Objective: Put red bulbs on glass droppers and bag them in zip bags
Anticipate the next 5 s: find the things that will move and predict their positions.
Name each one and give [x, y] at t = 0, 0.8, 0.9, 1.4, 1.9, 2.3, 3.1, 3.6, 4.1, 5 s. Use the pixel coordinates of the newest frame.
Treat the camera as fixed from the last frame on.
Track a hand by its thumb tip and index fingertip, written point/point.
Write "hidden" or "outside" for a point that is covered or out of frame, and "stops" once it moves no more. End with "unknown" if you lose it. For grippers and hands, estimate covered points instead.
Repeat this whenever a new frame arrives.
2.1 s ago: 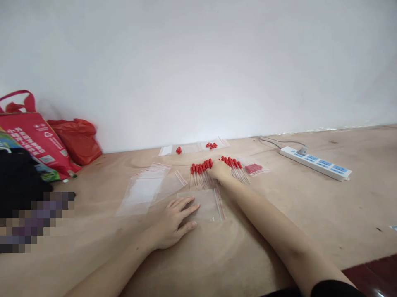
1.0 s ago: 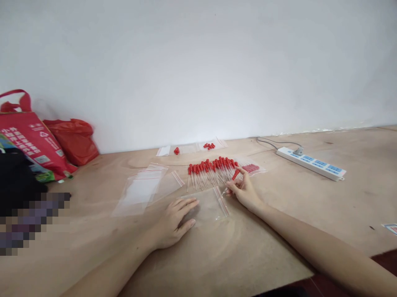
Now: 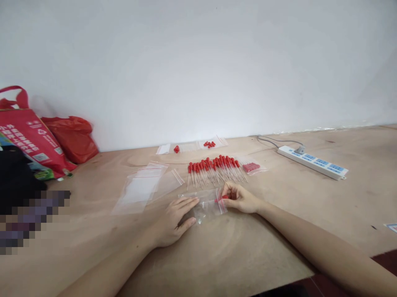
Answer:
glass dropper with red bulb: [215, 201] [208, 207] stops
glass dropper with red bulb: hidden hidden hidden [213, 167] [228, 160] [233, 181] [209, 201] stops
glass dropper with red bulb: hidden hidden hidden hidden hidden hidden hidden hidden [214, 170] [231, 180]
left hand: [193, 219]/[200, 201] [194, 220]/[201, 209] [193, 221]/[201, 210] [192, 221]/[202, 210] [192, 221]/[202, 209] [192, 221]/[201, 209] [193, 219]/[200, 201] [193, 220]/[201, 206] stops
right hand: [222, 203]/[227, 198] [220, 202]/[221, 204] [222, 193]/[222, 196] [207, 162]/[209, 163] [227, 151]/[228, 153] [239, 169]/[243, 168] [218, 196]/[220, 201] [218, 168]/[217, 166] [213, 169]/[212, 162] [230, 176]/[235, 174]

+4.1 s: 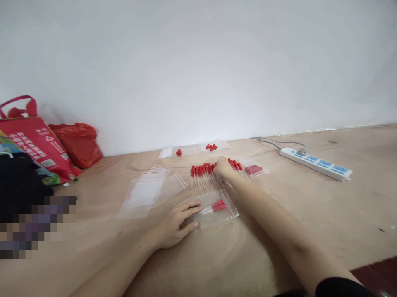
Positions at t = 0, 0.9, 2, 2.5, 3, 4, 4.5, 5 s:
glass dropper with red bulb: [216, 173] [234, 183] [209, 201] [209, 201] [209, 201] [209, 201] [209, 201] hidden
glass dropper with red bulb: hidden hidden hidden hidden [227, 168] [237, 160] [233, 184] [215, 200]
right hand: [216, 171]/[215, 165] [233, 179]/[238, 177] [228, 183]/[229, 185] [224, 166]/[227, 164] [223, 164]/[226, 162] [236, 156]/[236, 159] [235, 179]/[236, 176] [224, 200]/[226, 191]

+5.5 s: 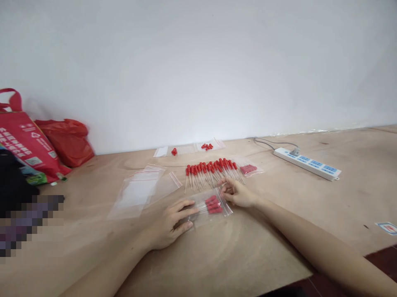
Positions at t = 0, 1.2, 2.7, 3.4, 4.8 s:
glass dropper with red bulb: hidden [230, 180] [206, 201] hidden hidden
left hand: [190, 223]/[201, 211] [188, 221]/[201, 209] [188, 222]/[200, 209] [189, 226]/[203, 213] [144, 193]/[140, 196]
right hand: [221, 195]/[220, 187] [228, 179]/[233, 166] [216, 195]/[219, 193] [217, 197]/[219, 186] unknown

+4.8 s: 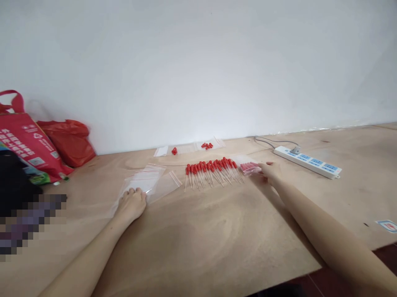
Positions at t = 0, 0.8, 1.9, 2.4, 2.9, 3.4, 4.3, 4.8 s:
clear zip bag: [131, 198] [192, 210] [199, 210] [199, 210] [199, 209] [199, 208] [206, 205] [206, 206]
glass dropper with red bulb: hidden [227, 168] [227, 182] [226, 183] [213, 197] [204, 206] stops
left hand: [144, 192]/[140, 195] [195, 230]/[203, 210] [195, 226]/[208, 213] [195, 226]/[209, 213] [193, 227]/[207, 213] [194, 227]/[208, 212] [192, 221]/[198, 207] [190, 218]/[199, 208]

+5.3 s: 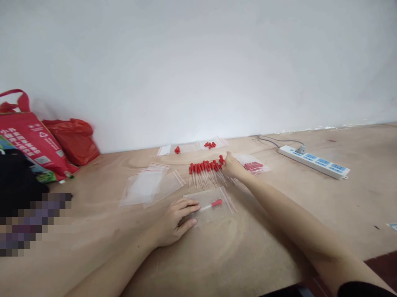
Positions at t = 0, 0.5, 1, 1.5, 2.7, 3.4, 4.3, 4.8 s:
glass dropper with red bulb: [223, 166] [236, 178] [227, 187] [214, 202] [210, 203] [210, 203] hidden hidden
glass dropper with red bulb: hidden hidden hidden hidden [223, 170] [233, 180] [212, 200] [209, 200]
right hand: [224, 167]/[224, 154] [235, 180]/[238, 165] [229, 182]/[232, 181] [221, 201]/[219, 205] [222, 170]/[222, 162] [229, 179]/[239, 171] [220, 192]/[221, 196] [228, 172]/[225, 173]

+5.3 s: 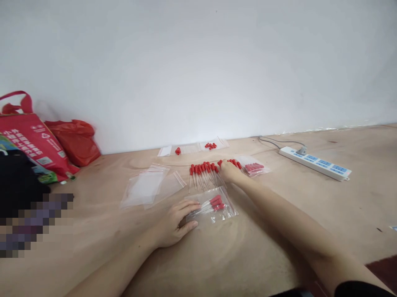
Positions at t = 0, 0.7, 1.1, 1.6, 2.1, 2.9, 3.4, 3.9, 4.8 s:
glass dropper with red bulb: hidden [235, 179] [225, 187] [211, 200] [211, 200] hidden hidden hidden hidden
glass dropper with red bulb: hidden [225, 175] [225, 175] [225, 175] [225, 174] [237, 180] [235, 183] [225, 194] [212, 202]

